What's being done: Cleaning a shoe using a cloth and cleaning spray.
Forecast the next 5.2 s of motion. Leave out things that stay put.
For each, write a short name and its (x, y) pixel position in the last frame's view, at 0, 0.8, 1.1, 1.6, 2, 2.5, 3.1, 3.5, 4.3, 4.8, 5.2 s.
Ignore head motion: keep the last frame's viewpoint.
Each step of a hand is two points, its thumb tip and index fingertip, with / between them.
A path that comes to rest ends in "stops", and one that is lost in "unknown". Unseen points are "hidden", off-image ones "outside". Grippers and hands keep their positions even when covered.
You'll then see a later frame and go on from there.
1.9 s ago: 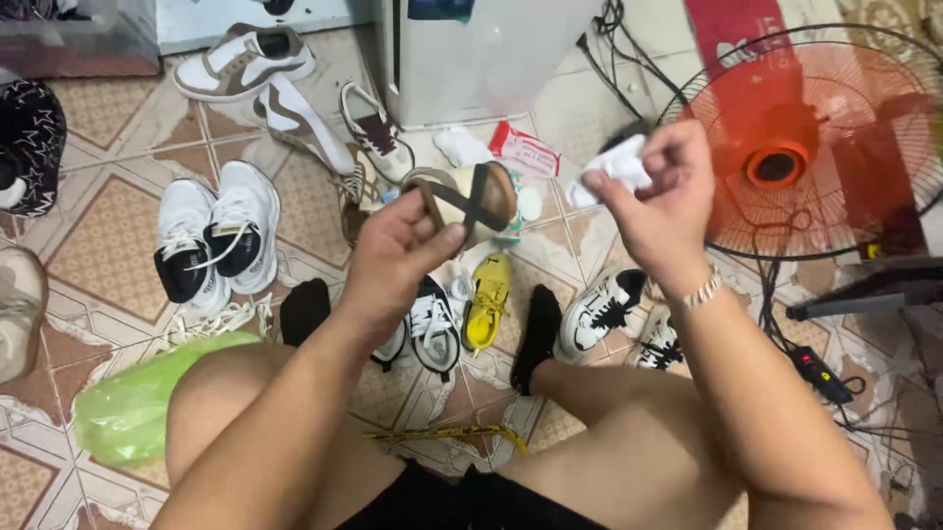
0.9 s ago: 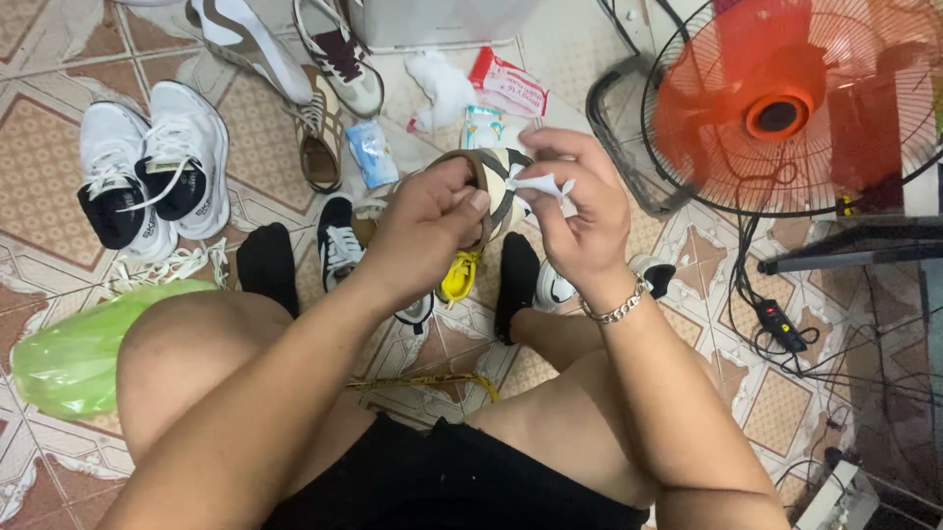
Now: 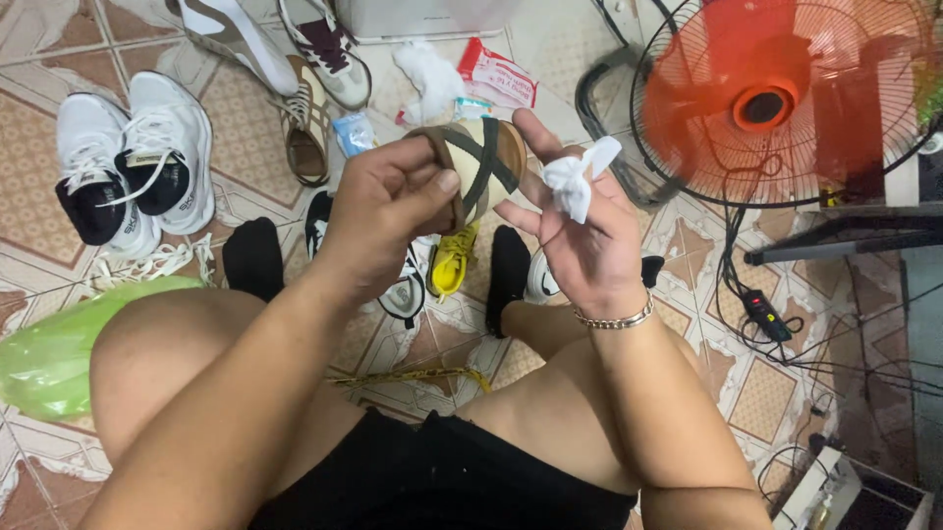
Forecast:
cream and brown striped sneaker: (474, 169) (449, 175) (451, 183) (449, 179) (454, 175) (461, 170) (436, 194) (433, 162) (430, 156) (421, 154) (304, 141)
white cleaning wipe: (576, 177) (474, 227) (470, 227) (524, 202) (572, 184) (581, 159) (480, 229) (598, 192) (508, 209) (507, 238) (510, 198)
left hand: (454, 176)/(476, 156) (450, 174)/(474, 169) (448, 182)/(467, 172) (425, 173)/(435, 184) (456, 196)/(454, 156) (446, 184)/(459, 148) (432, 191)/(448, 174) (409, 167)/(430, 131) (486, 259)/(463, 223) (456, 231)/(453, 190) (233, 85)/(302, 106)
right hand: (569, 184)/(557, 162) (499, 220)/(477, 200) (491, 220)/(469, 205) (499, 226)/(492, 231) (575, 185)/(555, 180) (588, 161)/(565, 162) (510, 217)/(478, 201) (584, 191)/(575, 174) (496, 198)/(493, 185) (498, 237)/(483, 227) (514, 259)/(520, 201)

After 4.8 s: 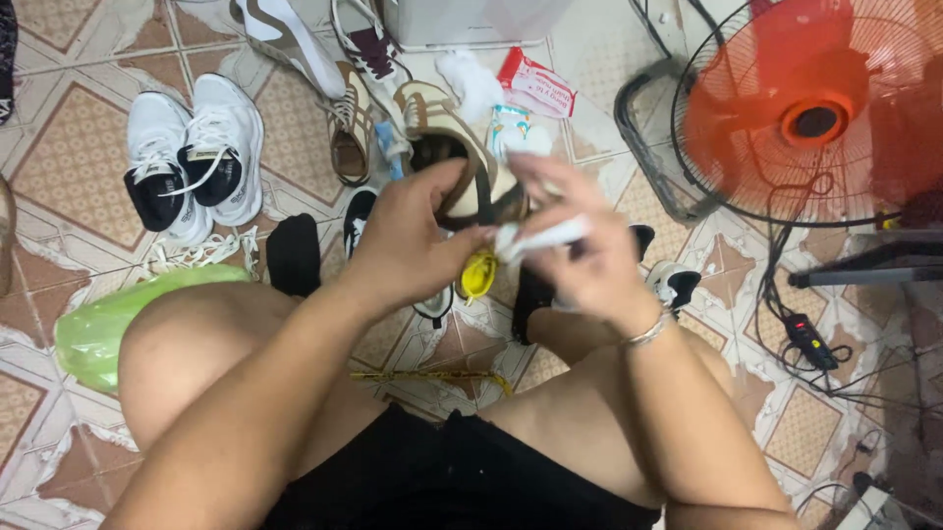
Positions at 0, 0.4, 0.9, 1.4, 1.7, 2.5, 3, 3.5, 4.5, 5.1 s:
cream and brown striped sneaker: (457, 159) (350, 144) (386, 106) (426, 92) (461, 147) (527, 90) (469, 113) (536, 130) (420, 85) (428, 95)
white cleaning wipe: (536, 237) (541, 208) (530, 216) (530, 216) (530, 216) hidden hidden hidden hidden hidden
white spray bottle with purple label: hidden (455, 223) (481, 250) (507, 276) outside outside (785, 237) outside (664, 316) (704, 290)
left hand: (487, 234)/(486, 195) (292, 92)/(350, 112) (433, 225)/(430, 223) (456, 217)/(446, 227) (471, 266)/(450, 278) (464, 224)/(454, 227) (422, 225)/(416, 234) (440, 210)/(445, 209) (464, 142)/(460, 122) (467, 150)/(471, 128)
right hand: (527, 241)/(513, 230) (542, 268)/(551, 211) (449, 235)/(460, 205) (550, 241)/(535, 243) (501, 400)/(489, 361) (621, 228)/(670, 143) (565, 187)/(591, 127) (659, 150)/(748, 90) (509, 240)/(513, 183) (547, 193)/(565, 142)

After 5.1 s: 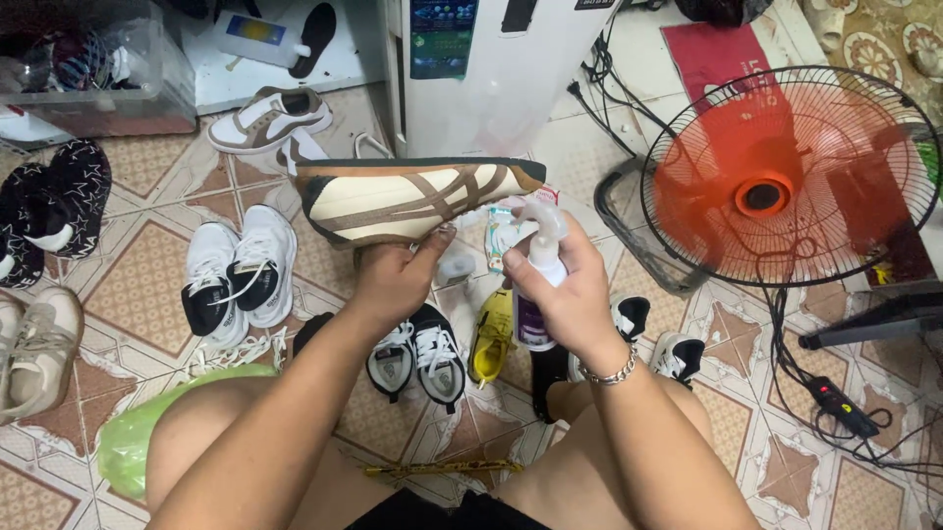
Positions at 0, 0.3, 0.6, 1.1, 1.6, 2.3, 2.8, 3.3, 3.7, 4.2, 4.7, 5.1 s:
cream and brown striped sneaker: (415, 197) (410, 195) (415, 182) (420, 173) (428, 179) (440, 159) (455, 160) (408, 133) (374, 126) (412, 130) (354, 133) (384, 106)
white spray bottle with purple label: (541, 280) (543, 278) (554, 277) (554, 276) (551, 265) (520, 277) (542, 260) (504, 280) (483, 289) (502, 275) stops
left hand: (448, 234)/(453, 218) (445, 227)/(450, 210) (433, 219)/(431, 183) (422, 208)/(415, 166) (431, 212)/(426, 169) (388, 190)/(417, 165) (386, 190)/(425, 171) (349, 177)/(382, 161) (339, 173)/(369, 151) (374, 192)/(412, 162) (341, 178)/(375, 153) (312, 139)/(343, 103)
right hand: (509, 258)/(519, 219) (510, 257)/(520, 229) (523, 254)/(535, 213) (525, 248)/(537, 234) (524, 239)/(537, 206) (481, 274)/(495, 247) (521, 233)/(538, 193) (464, 284)/(477, 233) (442, 301)/(459, 267) (462, 277)/(478, 244) (458, 274)/(471, 227) (456, 283)/(470, 235)

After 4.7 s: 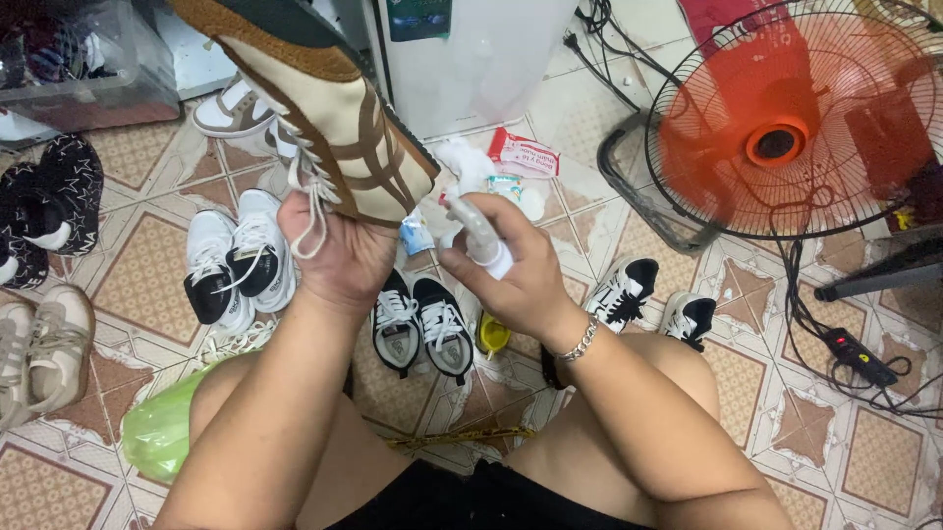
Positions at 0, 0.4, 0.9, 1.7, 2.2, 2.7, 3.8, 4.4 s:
cream and brown striped sneaker: (327, 110) (354, 79) (413, 183) (410, 171) (409, 173) (400, 174) (396, 202) (391, 200)
white spray bottle with purple label: (489, 250) (488, 250) (484, 269) (493, 249) (509, 241) (514, 250) (448, 278) (482, 275)
left hand: (319, 160)/(351, 131) (280, 120)/(310, 78) (444, 211)/(448, 190) (440, 211)/(445, 190) (443, 212)/(448, 187) (435, 202)/(448, 164) (433, 230)/(429, 221) (417, 220)/(420, 209)
right hand: (445, 253)/(455, 203) (446, 263)/(458, 212) (442, 279)/(448, 226) (452, 254)/(469, 205) (469, 241)/(485, 200) (479, 236)/(497, 190) (411, 293)/(425, 253) (442, 283)/(452, 245)

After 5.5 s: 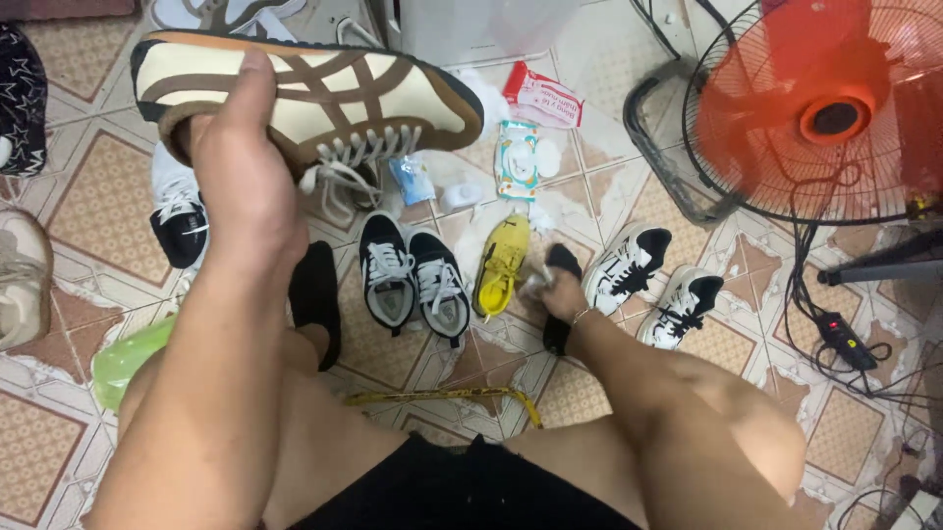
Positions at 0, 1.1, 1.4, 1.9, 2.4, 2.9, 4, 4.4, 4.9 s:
cream and brown striped sneaker: (309, 103) (515, 177) (519, 187) (531, 187) (520, 183) (519, 189) (537, 166) (571, 157) (525, 167)
white spray bottle with purple label: (539, 283) (565, 306) stops
left hand: (239, 57)/(279, 49) (548, 257)/(562, 227) (551, 272)/(564, 218) (561, 278)/(579, 258) (550, 273)/(568, 245) (567, 286)/(574, 236) (527, 310)/(556, 222) (522, 311)/(567, 195) (528, 305)/(555, 233)
right hand: (536, 294)/(536, 283) (567, 236)/(584, 155) (618, 209)/(641, 135) (608, 269)/(582, 236) (643, 234)/(621, 178) (667, 224)/(635, 195) (630, 221)/(642, 136) (568, 249)/(553, 186) (675, 176)/(662, 109)

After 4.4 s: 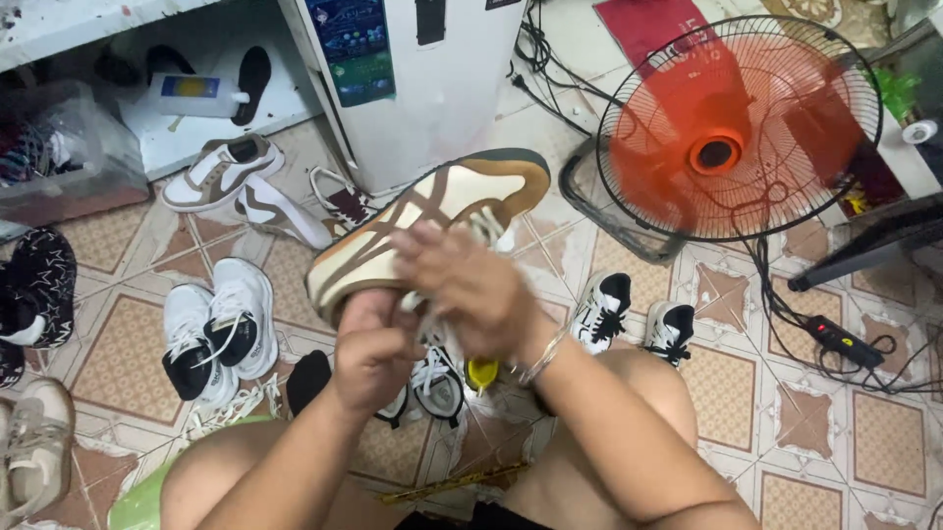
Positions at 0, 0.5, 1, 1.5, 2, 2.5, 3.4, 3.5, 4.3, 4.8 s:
cream and brown striped sneaker: (420, 228) (411, 244) (429, 250) (414, 261) (414, 243) (394, 233) (406, 234) (407, 239) (397, 247) (409, 237)
left hand: (406, 352)/(433, 257) (436, 353)/(455, 292) (468, 347)/(479, 312) (450, 350)/(459, 293) (458, 335)/(460, 283) (390, 351)/(427, 241) (398, 361)/(426, 242) (391, 356)/(423, 253) (412, 374)/(431, 263) (357, 347)/(403, 236)
right hand: (427, 294)/(402, 250) (480, 224)/(455, 183) (416, 326)/(379, 325) (461, 272)/(418, 257) (415, 307)/(374, 291) (436, 306)/(407, 281) (460, 228)/(443, 191) (468, 228)/(437, 181) (501, 193)/(488, 143) (487, 232)/(457, 208)

